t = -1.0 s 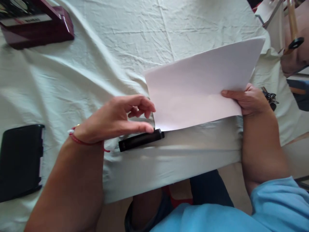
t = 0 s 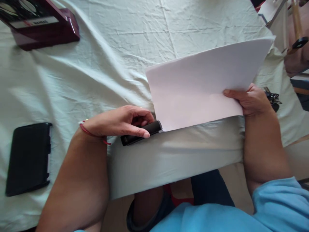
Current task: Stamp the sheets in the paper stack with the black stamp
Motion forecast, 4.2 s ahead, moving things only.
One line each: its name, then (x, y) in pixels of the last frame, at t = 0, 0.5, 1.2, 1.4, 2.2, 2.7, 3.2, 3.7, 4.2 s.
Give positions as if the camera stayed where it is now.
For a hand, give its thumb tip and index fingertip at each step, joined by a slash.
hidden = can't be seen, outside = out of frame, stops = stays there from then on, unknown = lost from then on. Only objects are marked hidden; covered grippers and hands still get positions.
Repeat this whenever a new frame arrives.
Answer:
stack of white paper: (203, 88) (204, 88) (199, 89) (202, 80) (196, 68) (202, 62) (202, 61) stops
left hand: (153, 135)/(148, 130) (152, 135)/(145, 131) (156, 133)/(143, 124) (156, 135)/(143, 126) (149, 96)/(142, 107) (151, 92)/(144, 110) (146, 93)/(139, 105) (147, 92)/(138, 104) (150, 93)/(139, 106)
right hand: (220, 94)/(226, 86) (222, 95)/(227, 87) (217, 95)/(224, 87) (217, 92)/(224, 84) (219, 83)/(224, 80) (224, 80)/(228, 79) (224, 82)/(229, 80) stops

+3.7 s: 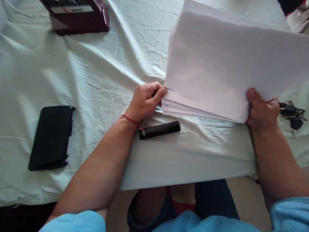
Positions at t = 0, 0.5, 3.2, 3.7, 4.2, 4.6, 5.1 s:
stack of white paper: (229, 66) (229, 65) (204, 98) (216, 78) (222, 92) (218, 97) (219, 97)
left hand: (169, 89)/(158, 100) (172, 90)/(159, 102) (167, 83)/(158, 96) unknown
right hand: (247, 91)/(251, 89) (247, 91)/(252, 87) (247, 99)/(241, 99) (233, 98)/(239, 95) (238, 101)/(243, 97) (236, 103)/(239, 100) (237, 104)/(240, 100)

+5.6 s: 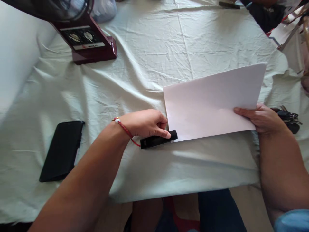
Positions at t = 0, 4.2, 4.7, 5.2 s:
stack of white paper: (213, 105) (202, 76) (202, 75) (205, 74)
left hand: (170, 137)/(157, 135) (169, 101)/(158, 107) (170, 110)/(164, 100) (161, 94)/(157, 103)

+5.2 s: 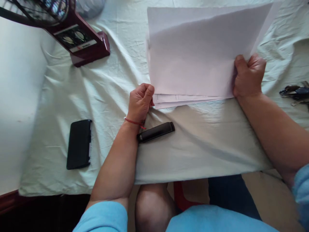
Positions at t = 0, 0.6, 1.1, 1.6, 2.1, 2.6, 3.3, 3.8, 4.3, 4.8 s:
stack of white paper: (200, 55) (200, 42) (194, 46) (193, 53) (201, 69) (202, 66) (202, 69) (201, 73) (199, 77) (197, 77)
left hand: (153, 84)/(153, 95) (156, 95)/(150, 89) (158, 94)/(153, 91) (157, 89)/(158, 89) (164, 96)/(154, 82) (163, 91)/(151, 88) (161, 91)/(145, 74) (161, 90)/(147, 79) (149, 98)/(141, 87) (152, 112)/(156, 113)
right hand: (233, 53)/(230, 56) (227, 74)/(231, 57) (221, 86)/(231, 61) (217, 86)/(226, 68) (218, 83)/(222, 75) (220, 80)/(224, 74) (218, 83)/(225, 75) (220, 85)/(225, 76) (218, 86)/(220, 80) (217, 86)/(218, 81)

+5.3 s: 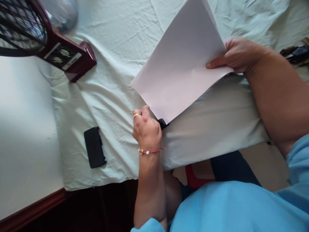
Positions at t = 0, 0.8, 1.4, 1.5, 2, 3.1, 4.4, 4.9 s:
stack of white paper: (181, 64) (172, 52) (174, 56) (172, 57) (171, 65) (166, 66) (151, 57) (159, 62)
black stapler (stamp): (154, 128) (155, 135) stops
left hand: (146, 119)/(151, 107) (146, 106)/(138, 107) (156, 101)/(147, 111) (160, 106)/(147, 115) (155, 108)/(145, 114) (156, 100)/(148, 120) (142, 101)/(133, 107) (146, 100)/(138, 101)
right hand: (204, 69)/(205, 63) (208, 63)/(207, 42) (202, 57)/(205, 46) (203, 56)/(205, 44) (204, 58)/(204, 45) (204, 55)/(206, 39) (206, 62)/(208, 36) (201, 70)/(203, 41)

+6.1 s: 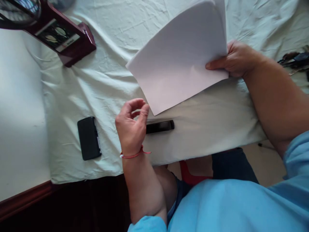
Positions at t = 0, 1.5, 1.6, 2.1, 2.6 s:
stack of white paper: (181, 61) (185, 61) (185, 61) (183, 60) (175, 50)
black stapler (stamp): (157, 127) (157, 127) (157, 127) (153, 118) (152, 124)
left hand: (152, 105)/(147, 102) (132, 105)/(137, 110) (132, 104)/(139, 108) (143, 110)/(146, 100) (143, 103)/(137, 100)
right hand: (204, 70)/(207, 61) (208, 70)/(207, 62) (208, 69)/(207, 62) (205, 65)/(207, 58) (211, 56)/(212, 42)

